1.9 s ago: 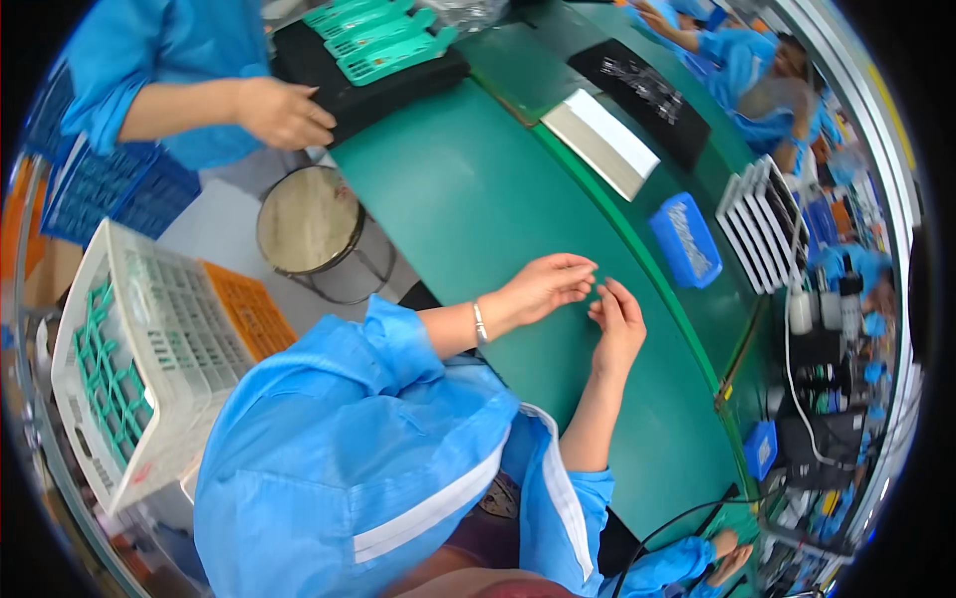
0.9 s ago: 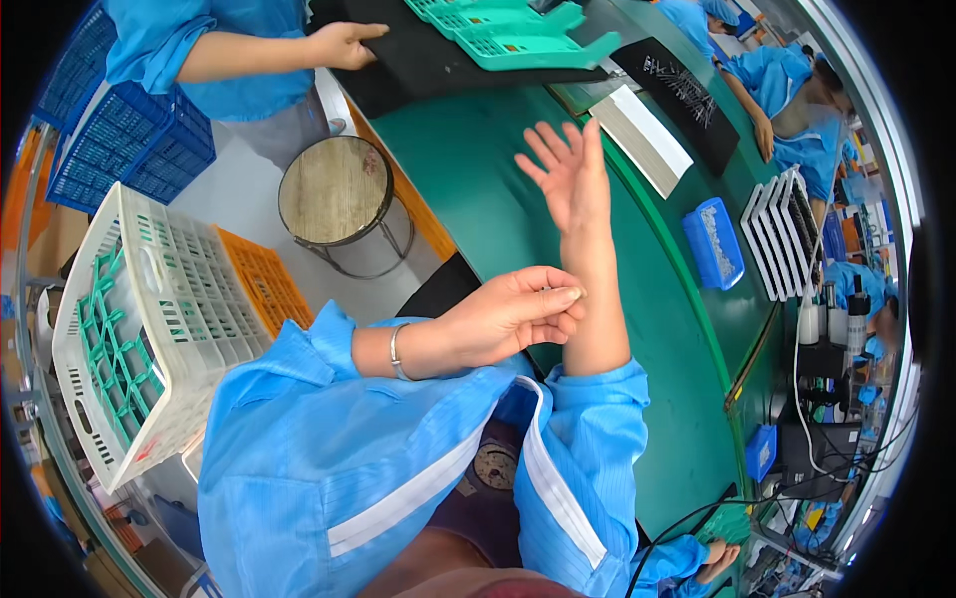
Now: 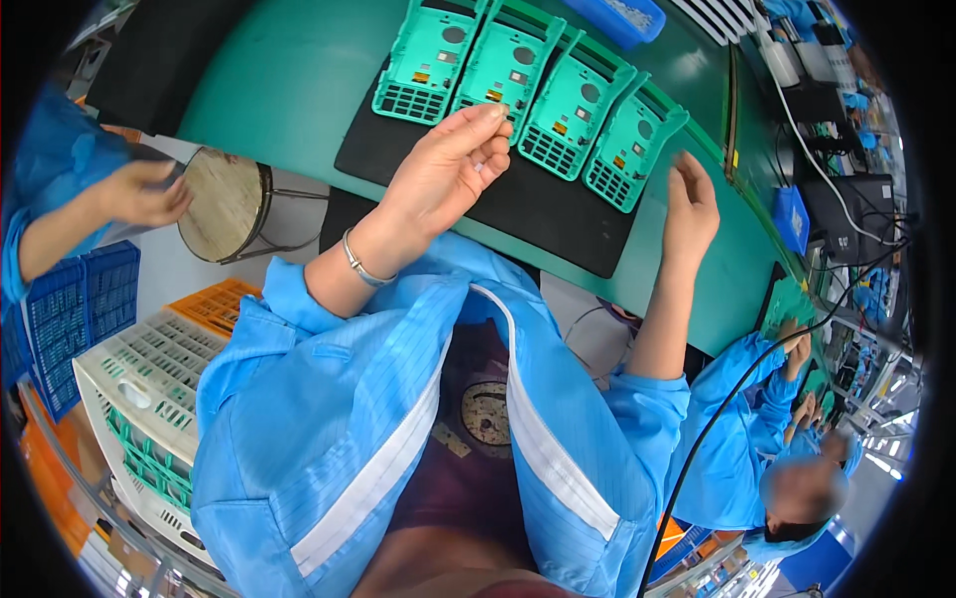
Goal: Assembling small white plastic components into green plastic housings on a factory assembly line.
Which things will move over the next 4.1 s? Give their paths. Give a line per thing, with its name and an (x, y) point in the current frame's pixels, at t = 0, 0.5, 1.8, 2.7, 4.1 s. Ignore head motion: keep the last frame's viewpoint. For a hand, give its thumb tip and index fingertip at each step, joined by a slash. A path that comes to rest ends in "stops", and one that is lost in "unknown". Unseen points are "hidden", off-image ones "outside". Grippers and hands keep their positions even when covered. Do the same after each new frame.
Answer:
handful of small white plastic components: (481, 152) (508, 170) (520, 182) (504, 161) (480, 147)
left hand: (486, 115)/(502, 113) (522, 132)/(532, 128) (532, 146)/(555, 141) (518, 130)/(533, 132) (489, 112)/(500, 109)
right hand: (670, 174)/(678, 158) (580, 164)/(575, 151) (618, 132)/(618, 139) (621, 131)/(622, 134) (533, 134)/(531, 124)

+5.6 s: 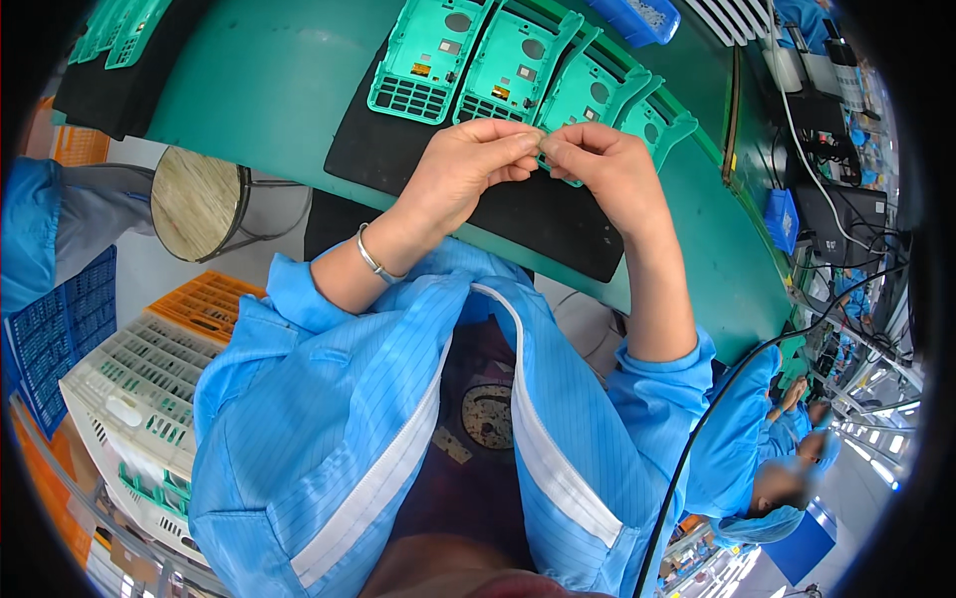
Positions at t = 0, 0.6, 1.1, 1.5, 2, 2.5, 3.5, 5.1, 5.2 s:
handful of small white plastic components: (500, 157) (456, 146) (443, 130) (430, 116) (441, 115) (417, 124) (376, 111) (355, 120) (355, 120)
left hand: (524, 135)/(538, 134) (462, 112)/(489, 103) (438, 86)/(473, 85) (414, 75)/(457, 68) (410, 71)/(465, 60) (410, 82)/(444, 64) (366, 72)/(400, 57) (350, 77)/(365, 67) (351, 78)/(366, 67)
right hand: (552, 143)/(550, 146) (572, 90)/(571, 97) (573, 105)/(574, 94) (572, 114)/(562, 95) (469, 150)/(465, 139) (509, 69)/(513, 74) (495, 61)/(503, 67) stops

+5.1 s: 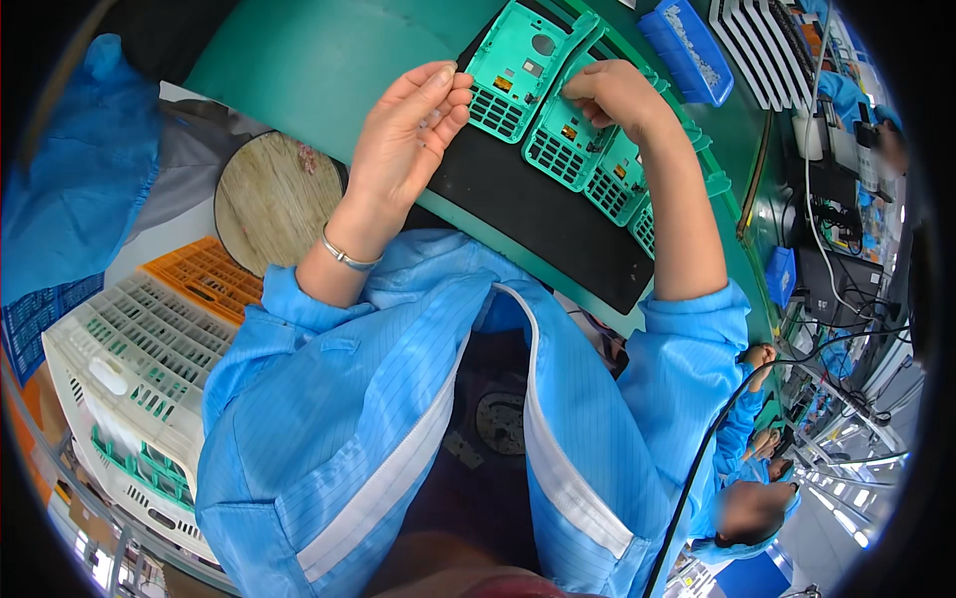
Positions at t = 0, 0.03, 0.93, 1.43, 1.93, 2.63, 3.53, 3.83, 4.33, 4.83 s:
handful of small white plastic components: (430, 120) (430, 120) (419, 127) (422, 127) (410, 123) (417, 125) (421, 110) (418, 110) (411, 106) (417, 74)
left hand: (437, 75)/(451, 68) (438, 76)/(451, 68) (430, 75)/(442, 67) (435, 83)/(456, 68) (418, 69)/(435, 60) (428, 71)/(443, 77) (418, 69)/(445, 63) (412, 71)/(440, 64) (402, 61)/(434, 62) (449, 51)/(457, 48)
right hand: (568, 90)/(571, 97) (567, 89)/(572, 97) (562, 106)/(559, 86) (512, 110)/(501, 96) (483, 133)/(478, 112) (478, 89)/(478, 85) (515, 43)/(514, 49) (507, 44)/(510, 52) (511, 68)/(501, 43) (553, 99)/(549, 62)

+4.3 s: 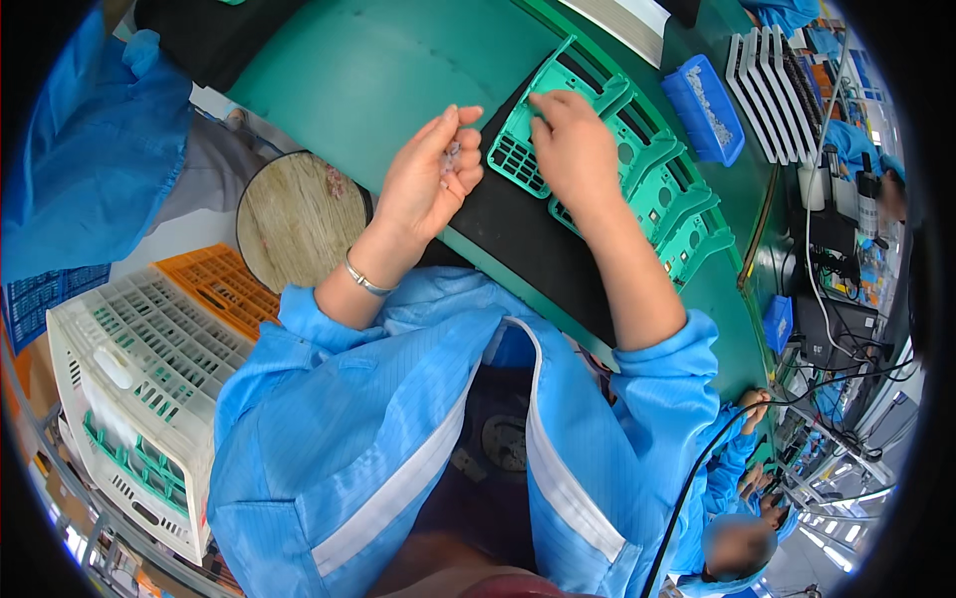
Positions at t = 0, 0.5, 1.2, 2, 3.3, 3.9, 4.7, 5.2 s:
black tray with four green housings: (571, 209) (571, 209) (628, 264) (711, 328) (750, 404) stops
handful of small white plastic components: (450, 155) (455, 123) (592, 217) (661, 234) (564, 174) (573, 186) stops
left hand: (445, 111)/(474, 115) (488, 104)/(494, 100) (627, 201)/(634, 200) (694, 219)/(698, 220) (578, 150)/(589, 139) (591, 165)/(602, 160) (593, 170)/(607, 166) (592, 168)/(599, 164)
right hand: (543, 125)/(536, 100) (580, 160)/(579, 125) (702, 342)/(698, 330) (689, 411)/(700, 416) (611, 183)/(610, 170) stops

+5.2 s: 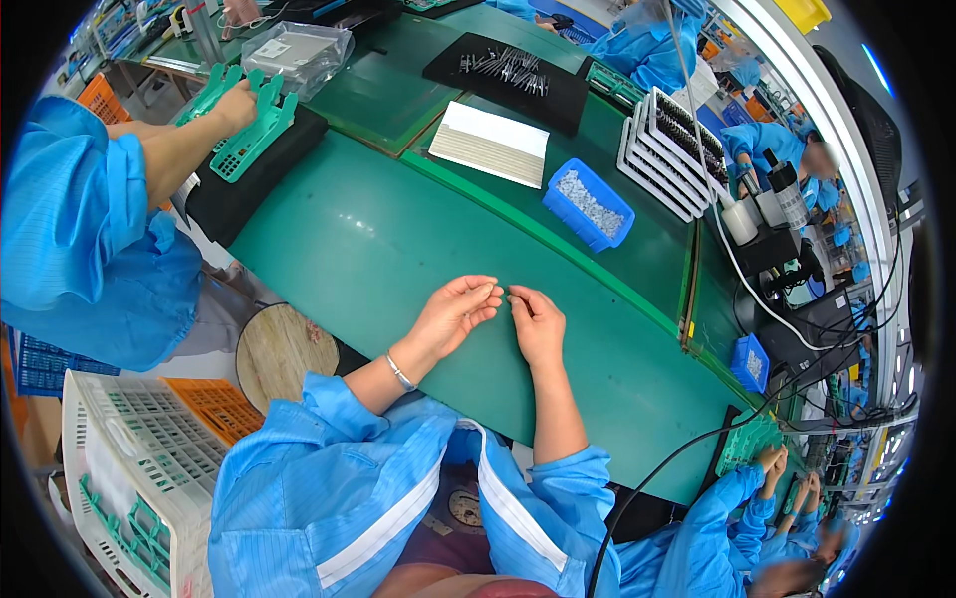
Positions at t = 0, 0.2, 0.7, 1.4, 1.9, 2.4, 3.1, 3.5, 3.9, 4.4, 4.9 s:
black tray with four green housings: (249, 149) (249, 149) (249, 149) (249, 149) (249, 149) (249, 149) (382, 226) (479, 334) (487, 356) stops
handful of small white plastic components: (471, 309) (469, 310) (470, 309) (466, 309) (474, 318) (438, 334) (430, 379) (436, 358) (452, 356) (453, 369) (447, 366)
left hand: (483, 287)/(492, 282) (484, 289)/(491, 283) (483, 285)/(491, 281) (480, 284)/(488, 280) (485, 294)/(497, 291) (449, 311)/(459, 309) (439, 363)/(457, 359) (453, 325)/(466, 320) (471, 322)/(482, 322) (473, 339)/(488, 329) (464, 334)/(477, 327)
right hand: (517, 298)/(514, 291) (517, 298)/(514, 291) (517, 296)/(515, 288) (519, 298)/(515, 290) (522, 297)/(519, 290) (460, 271)/(457, 259) (472, 254)/(470, 235) (601, 336)/(615, 316) (609, 371)/(614, 358) (518, 361)/(517, 350) (506, 363)/(504, 352)

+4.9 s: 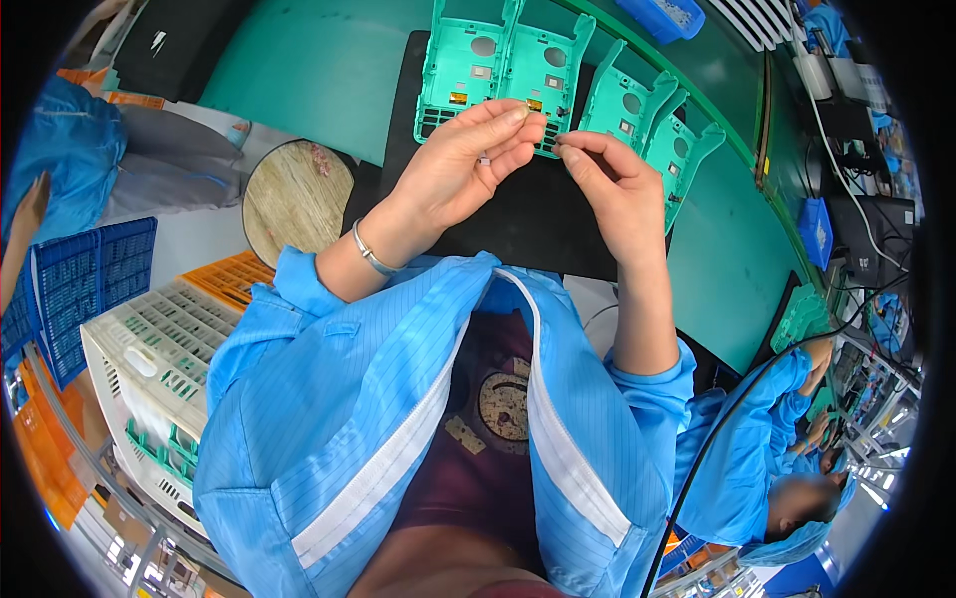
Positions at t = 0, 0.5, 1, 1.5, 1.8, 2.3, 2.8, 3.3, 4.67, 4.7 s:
handful of small white plastic components: (487, 158) (498, 166) (509, 178) (506, 171) (501, 170) (512, 158) (507, 146) (510, 151) (466, 132) (465, 130)
left hand: (508, 112)/(525, 107) (519, 119)/(533, 118) (528, 128)/(554, 142) (521, 125)/(547, 140) (517, 126)/(543, 139) (523, 112)/(550, 125) (498, 87)/(542, 95) (509, 89)/(554, 98) (479, 94)/(504, 81) (479, 93)/(503, 80)
right hand: (568, 153)/(564, 141) (553, 137)/(553, 129) (665, 150)/(663, 151) (659, 152)/(655, 152) (654, 153)/(652, 153) (660, 177)/(651, 151) (547, 151)/(551, 145) (535, 128)/(537, 126) (609, 128)/(601, 111) (608, 133)/(599, 114)

